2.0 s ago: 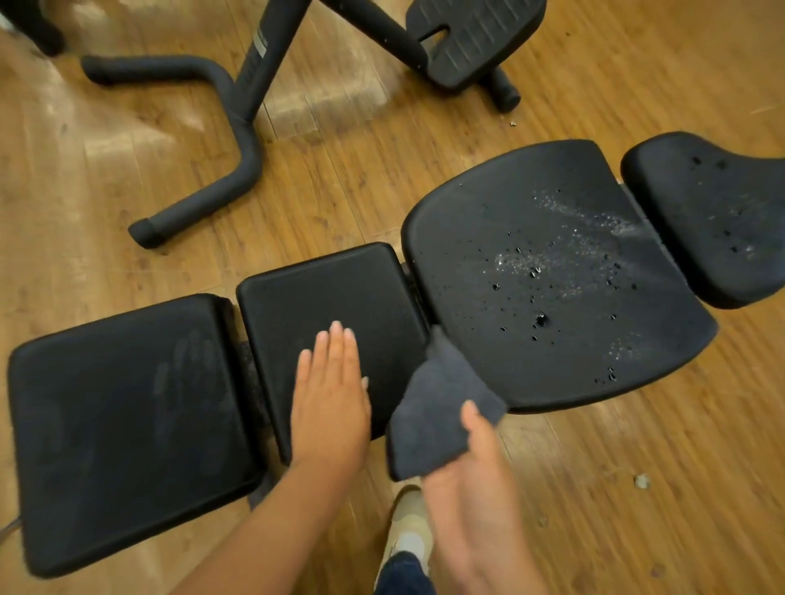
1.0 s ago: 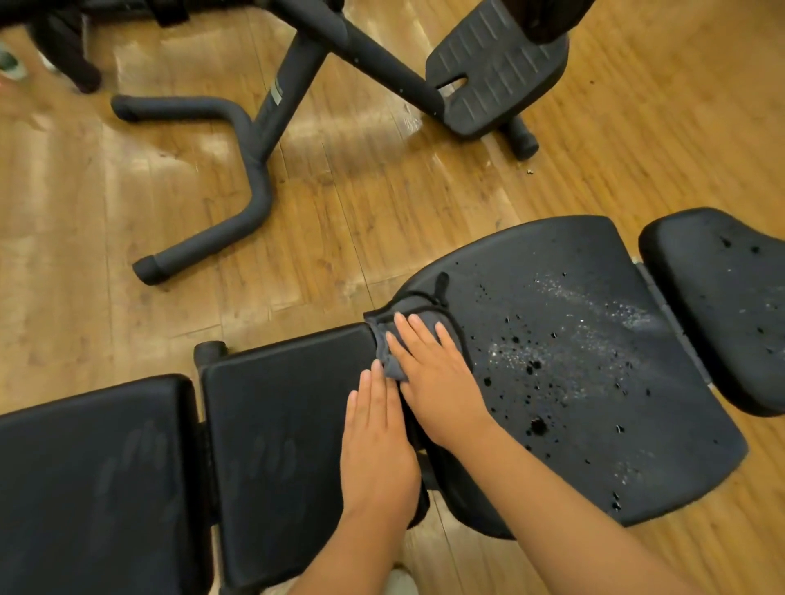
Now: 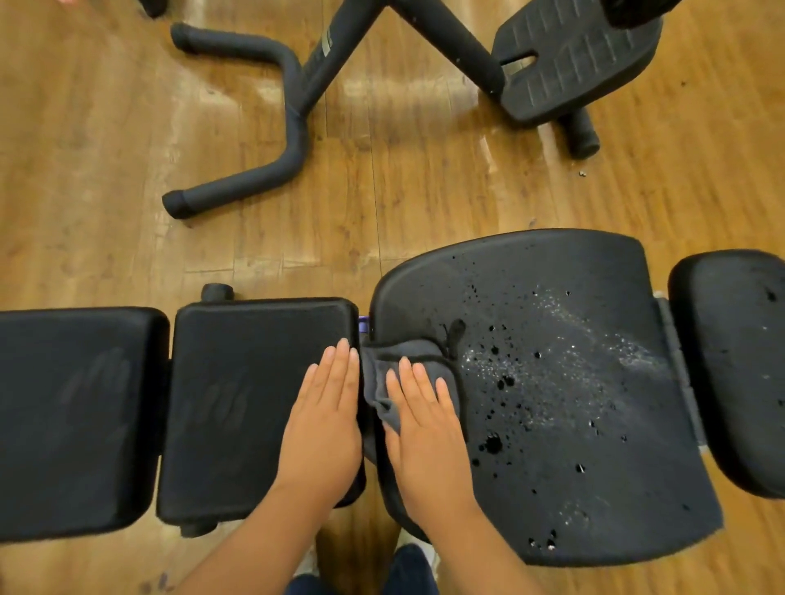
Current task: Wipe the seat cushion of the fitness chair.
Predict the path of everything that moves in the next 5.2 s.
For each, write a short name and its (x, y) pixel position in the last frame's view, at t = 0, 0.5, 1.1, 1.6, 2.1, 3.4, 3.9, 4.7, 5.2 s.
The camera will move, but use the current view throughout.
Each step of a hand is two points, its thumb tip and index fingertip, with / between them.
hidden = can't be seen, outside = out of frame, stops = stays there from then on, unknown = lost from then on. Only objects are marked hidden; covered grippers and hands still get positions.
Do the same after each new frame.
gray cleaning cloth: (410, 383) (424, 492) (406, 265) (407, 323) (441, 495) (430, 317) (456, 507) (454, 318) (455, 268)
left hand: (347, 406)/(348, 352) (344, 406)/(348, 349) (346, 407)/(348, 355) (347, 404)/(346, 356) (350, 402)/(347, 356) (348, 403)/(346, 354) (406, 401)/(401, 351) (399, 403)/(392, 359) (398, 402)/(392, 358)
right hand: (388, 417)/(396, 365) (409, 520)/(407, 461) (380, 286)/(384, 247) (387, 361)/(392, 319) (430, 519)/(434, 465) (412, 352)/(420, 307) (443, 542)/(440, 478) (438, 351)/(442, 308) (435, 295)/(442, 252)

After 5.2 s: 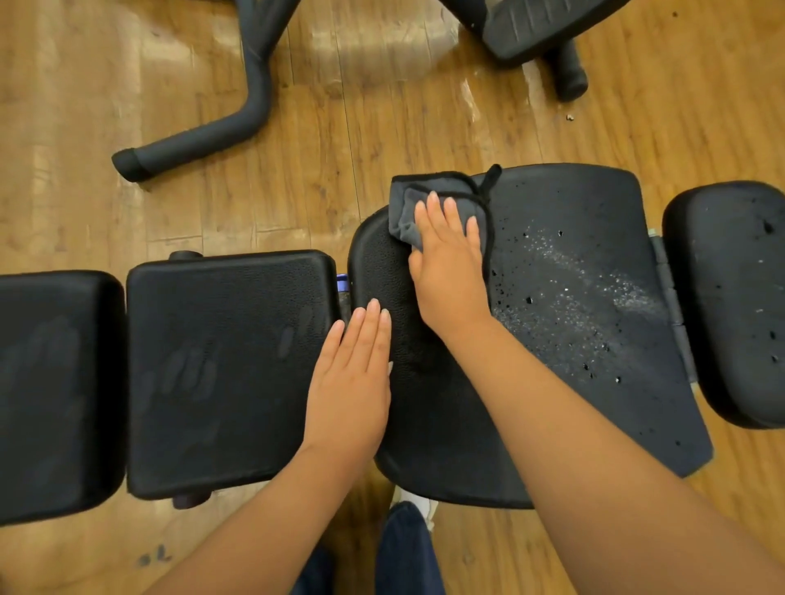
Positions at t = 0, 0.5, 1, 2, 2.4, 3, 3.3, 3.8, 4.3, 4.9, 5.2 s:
gray cleaning cloth: (439, 211) (449, 371) (469, 474) (468, 292) (466, 201) (482, 348) (497, 455) (495, 433) (484, 274) (487, 209) (494, 378)
left hand: (384, 358)/(375, 313) (384, 360)/(375, 316) (384, 360)/(375, 316) (383, 360)/(374, 315) (384, 358)/(375, 313) (384, 359)/(373, 314) (384, 360)/(373, 314) (384, 359)/(375, 314) (382, 361)/(373, 315) (383, 359)/(372, 316) (405, 358)/(383, 312)
right hand: (419, 242)/(425, 194) (427, 444)/(428, 370) (452, 522)/(447, 457) (450, 329)/(456, 283) (446, 232)/(450, 185) (469, 397)/(464, 342) (485, 518)/(473, 442) (476, 483)/(474, 415) (464, 312)/(468, 268) (464, 244)/(470, 197) (476, 435)/(475, 370)

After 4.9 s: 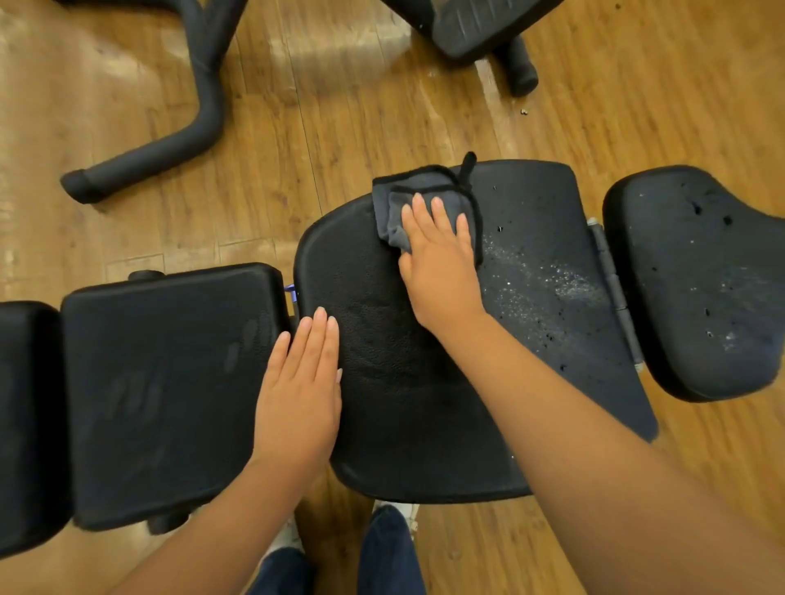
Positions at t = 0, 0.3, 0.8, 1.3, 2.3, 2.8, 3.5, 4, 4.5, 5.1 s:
gray cleaning cloth: (426, 209) (445, 374) (481, 437) (460, 243) (451, 261) (487, 441) (493, 332) (483, 212) (487, 213) (543, 469)
left hand: (333, 365)/(322, 322) (353, 362)/(331, 318) (407, 347)/(390, 300) (407, 345)/(389, 299) (413, 336)/(395, 289) (411, 343)/(393, 293) stops
right hand: (407, 245)/(409, 199) (431, 431)/(426, 368) (464, 487)/(454, 416) (441, 288)/(443, 237) (435, 301)/(435, 249) (472, 515)/(464, 436) (475, 374)/(473, 324) (465, 244)/(466, 199) (473, 250)/(469, 204) (530, 542)/(522, 448)

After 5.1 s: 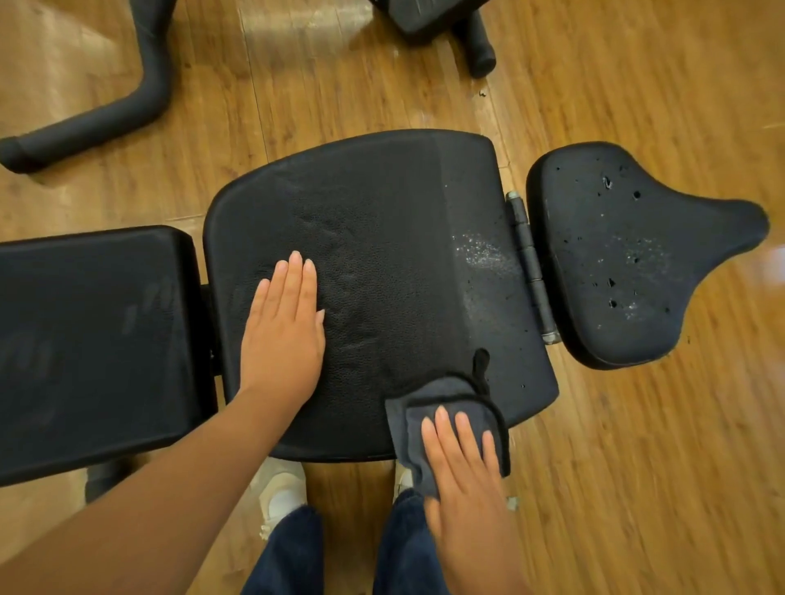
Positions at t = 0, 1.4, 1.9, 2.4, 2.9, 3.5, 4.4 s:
gray cleaning cloth: (444, 428) (417, 144) (447, 347) (479, 428) (471, 314) (439, 146) (503, 399)
left hand: (317, 309)/(301, 262) (316, 306)/(303, 262) (314, 311)/(300, 264) (424, 328)/(401, 283) (415, 331)/(399, 288) stops
right hand: (427, 496)/(423, 408) (398, 169)/(397, 133) (429, 395)/(428, 347) (458, 476)/(462, 405) (461, 349)/(454, 303) (426, 172)/(422, 133) (493, 454)/(487, 376)

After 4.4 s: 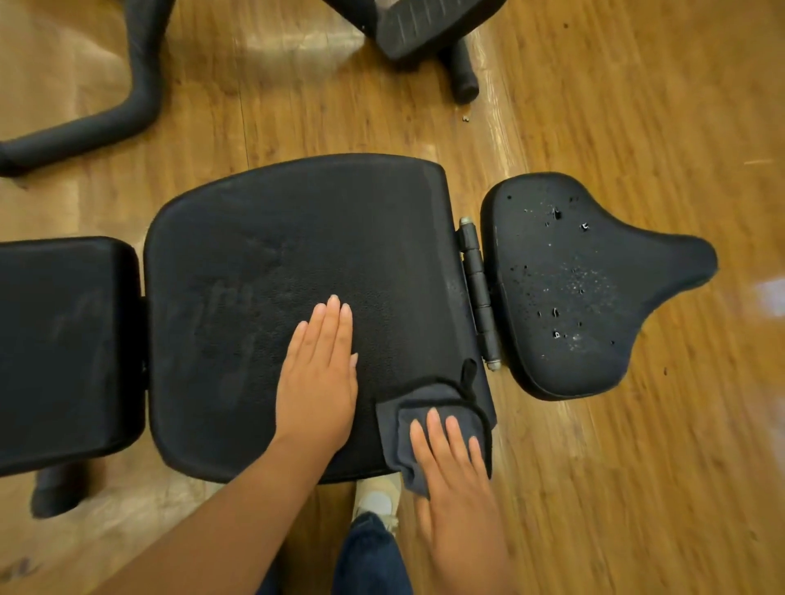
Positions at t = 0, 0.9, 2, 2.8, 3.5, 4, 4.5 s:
gray cleaning cloth: (433, 431) (431, 225) (463, 406) (452, 332) (435, 168) (259, 179) (200, 187)
left hand: (349, 352)/(336, 309) (349, 350)/(337, 311) (349, 351)/(336, 308) (350, 355)/(338, 316) (254, 227)/(237, 177) (227, 275)/(230, 236) (232, 282)/(240, 236)
right hand: (419, 488)/(418, 405) (423, 251)/(424, 212) (446, 454)/(455, 380) (420, 348)/(446, 309) (407, 159)/(431, 139) (215, 180)/(235, 178) (171, 196)/(165, 179)

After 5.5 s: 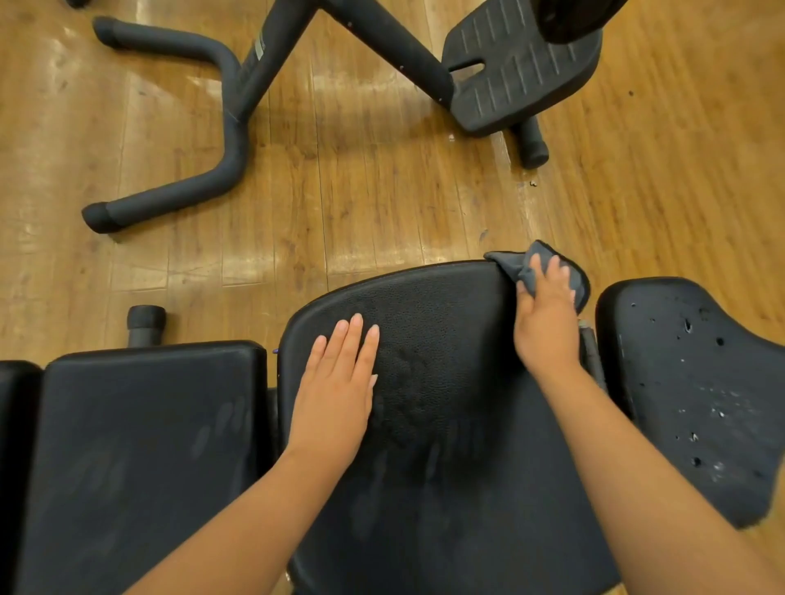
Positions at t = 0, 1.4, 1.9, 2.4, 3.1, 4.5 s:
gray cleaning cloth: (542, 272) (617, 490) (598, 569) (591, 551) (583, 378) (629, 530)
left hand: (366, 378)/(363, 330) (531, 508)/(533, 451) (544, 507)/(557, 450) (540, 511)/(554, 455) (542, 505)/(538, 451) (580, 492)/(565, 435)
right hand: (524, 284)/(540, 251) (618, 528)/(629, 483) outside/(616, 582) (543, 556)/(604, 547) (573, 393)/(588, 356) (631, 557)/(634, 512)

